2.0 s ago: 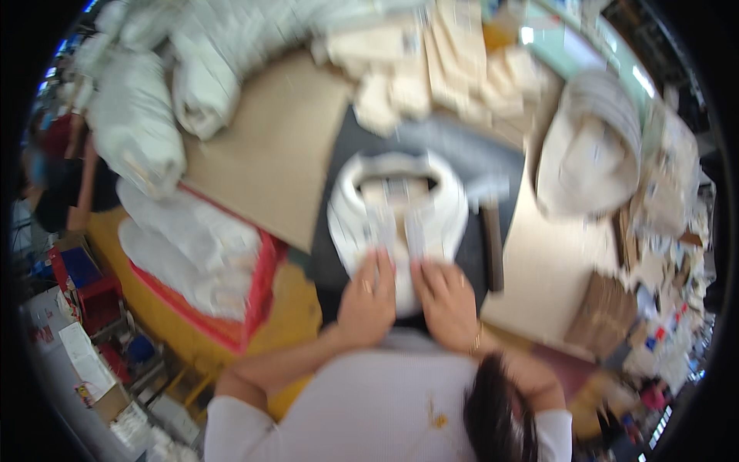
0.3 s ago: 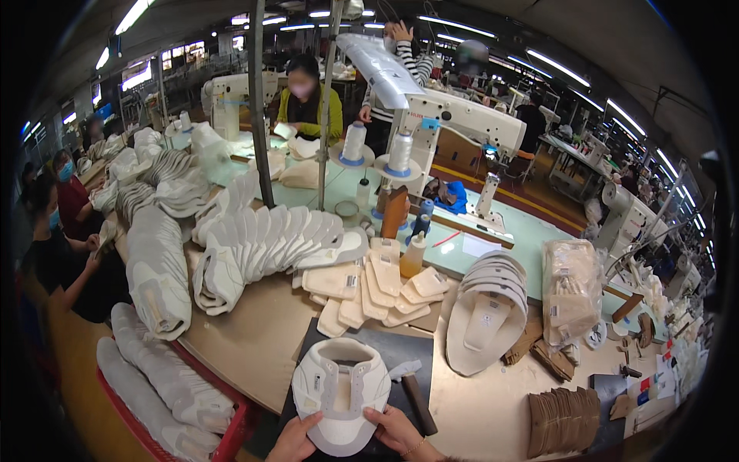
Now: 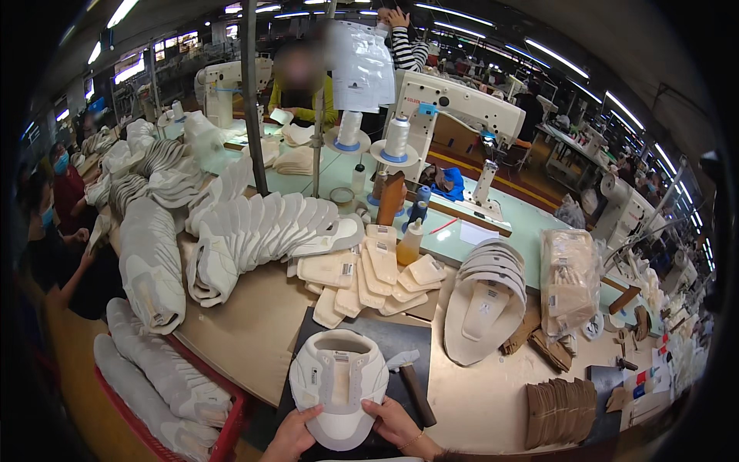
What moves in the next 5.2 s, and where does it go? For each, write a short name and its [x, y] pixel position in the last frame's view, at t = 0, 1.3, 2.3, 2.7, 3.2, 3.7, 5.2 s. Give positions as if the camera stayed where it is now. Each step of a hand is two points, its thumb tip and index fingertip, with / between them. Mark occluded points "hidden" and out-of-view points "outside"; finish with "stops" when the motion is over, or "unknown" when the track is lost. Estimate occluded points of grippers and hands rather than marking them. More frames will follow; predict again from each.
white and grey shoe upper: [338, 388] [355, 385] stops
left hand: [322, 407]/[325, 395] [333, 401]/[345, 394] [332, 404]/[348, 397] [332, 403]/[347, 396] [333, 405]/[345, 397] [334, 405]/[345, 397] [334, 403]/[353, 401]

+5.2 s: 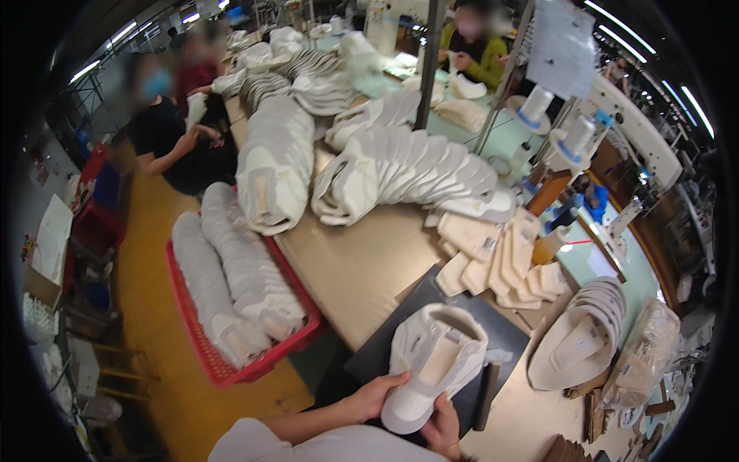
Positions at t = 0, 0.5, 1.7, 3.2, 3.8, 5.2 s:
white and grey shoe upper: [434, 364] [437, 354] [427, 350] stops
wooden-handled hammer: [488, 385] [488, 385] [479, 399] [498, 416] [493, 413] [454, 401]
left hand: [406, 373]/[421, 377] [381, 335]/[388, 323] [406, 384]/[405, 381] [407, 390]/[404, 394] [407, 390]/[404, 394] [399, 388]/[398, 391]
right hand: [441, 396]/[430, 376] [418, 421]/[430, 396] [469, 400]/[480, 382] [480, 402]/[488, 409] [478, 397]/[480, 404] [448, 413]/[457, 396]

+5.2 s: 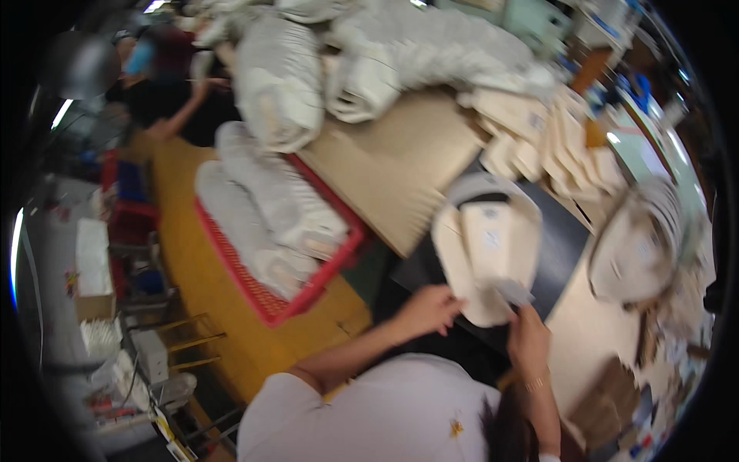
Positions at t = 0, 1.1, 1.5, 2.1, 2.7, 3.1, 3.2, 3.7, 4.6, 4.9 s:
white and grey shoe upper: [487, 248] [487, 245] [477, 252] [577, 244] [652, 279] [659, 295] [658, 297] [635, 274] [648, 265] [636, 267]
wooden-handled hammer: [516, 307] [558, 280] stops
left hand: [457, 292]/[456, 296] [457, 276]/[462, 264] [443, 277]/[443, 247] [453, 274]/[463, 256] [456, 274]/[467, 262] [461, 276]/[472, 265] [460, 275]/[471, 265] [453, 273]/[462, 263] [454, 268]/[461, 261] [453, 263]/[460, 256]
right hand: [510, 322]/[520, 300] [552, 298]/[572, 274] [494, 307]/[499, 285] [571, 312]/[576, 293] [623, 333]/[624, 317] [621, 343]/[626, 330] [619, 345]/[625, 332] [606, 316]/[613, 304] [621, 295]/[630, 293] [616, 297]/[629, 305]

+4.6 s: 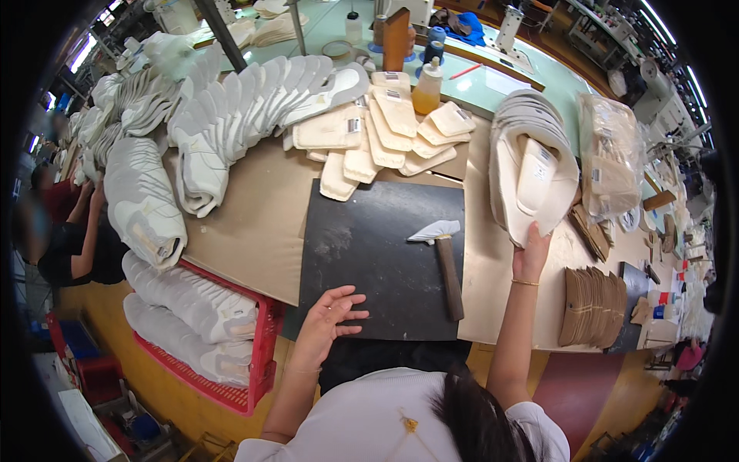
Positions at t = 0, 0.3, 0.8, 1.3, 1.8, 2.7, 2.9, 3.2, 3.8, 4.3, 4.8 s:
white and grey shoe upper: [536, 181] [526, 190] [518, 184] stops
white and grey shoe upper: [201, 177] [201, 177] [201, 177] [201, 177] [204, 175] [259, 237] [305, 279] [346, 272] [366, 261] stops
cream shoe tongue with label: [451, 119] [451, 119] [451, 119] [440, 117] [435, 127] [362, 269] stops
left hand: [345, 300]/[352, 290] [343, 297]/[348, 286] [311, 289]/[316, 277] [189, 215]/[187, 204] [205, 172]/[190, 180] [227, 278]/[227, 260] [265, 293]/[273, 279] [296, 287]/[308, 283] [315, 292]/[317, 282] [316, 279]/[336, 281] [331, 285]/[330, 280]
right hand: [531, 220]/[542, 211] [529, 224]/[548, 220] [533, 214]/[564, 209] [446, 115]/[456, 106] [438, 118]/[441, 105] [387, 287]/[384, 283] [380, 332]/[377, 308] [418, 296]/[404, 285] [409, 277]/[401, 272] [420, 277]/[415, 275] [417, 279]/[412, 277]

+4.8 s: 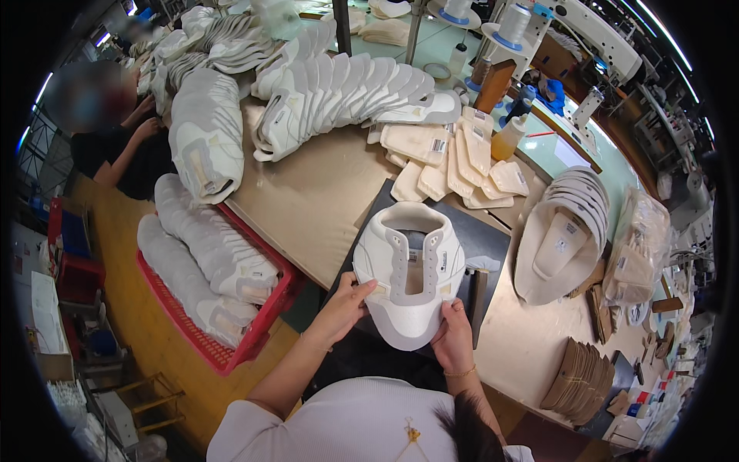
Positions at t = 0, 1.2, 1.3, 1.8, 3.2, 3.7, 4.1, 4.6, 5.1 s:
white and grey shoe upper: [409, 274] [408, 286] [407, 294] [408, 290] stops
left hand: [372, 279]/[369, 275] [386, 313]/[365, 271] [388, 318]/[367, 275] [390, 320]/[364, 273] [386, 316]/[368, 264] [387, 315]/[366, 265] [386, 315]/[366, 265] [383, 314]/[366, 271] [398, 317]/[381, 277]
right hand: [448, 302]/[443, 299] [424, 319]/[445, 304] [424, 324]/[447, 306] [423, 322]/[446, 302] [418, 323]/[445, 307] [418, 323]/[442, 307] [418, 321]/[443, 306] stops

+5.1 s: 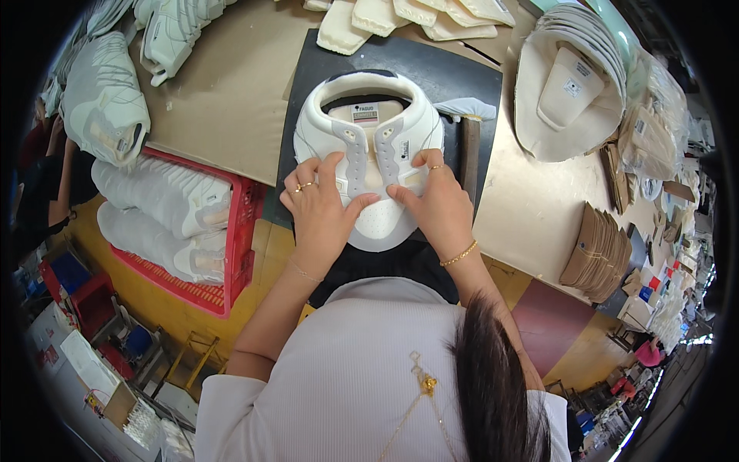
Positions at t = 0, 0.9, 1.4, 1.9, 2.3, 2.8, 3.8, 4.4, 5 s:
wooden-handled hammer: [470, 146] [470, 146] [470, 146] [470, 146] [470, 146] [470, 146] hidden [474, 141] [512, 160]
white and grey shoe upper: [369, 157] [370, 160] [369, 159] [364, 159] [367, 158] [372, 155] [436, 120] [371, 150] [363, 140]
cream shoe tongue with label: [371, 147] [371, 147] [369, 148] [365, 151] [370, 145] [379, 140] [387, 117] [366, 144] [358, 134]
left hand: [372, 199]/[335, 154] [363, 199]/[337, 157] [322, 201]/[289, 173] [304, 197]/[314, 183] [330, 189]/[334, 169] [345, 189]/[346, 168] [339, 166]/[354, 148] [335, 183]/[329, 161] [362, 196]/[364, 194]
right hand: [396, 190]/[420, 165] [383, 251]/[386, 208] [417, 223]/[428, 184] [425, 190]/[425, 166] [408, 192]/[409, 167] [409, 183]/[395, 168] [444, 179]/[451, 156] [473, 155]/[484, 119] [488, 168]/[488, 160]

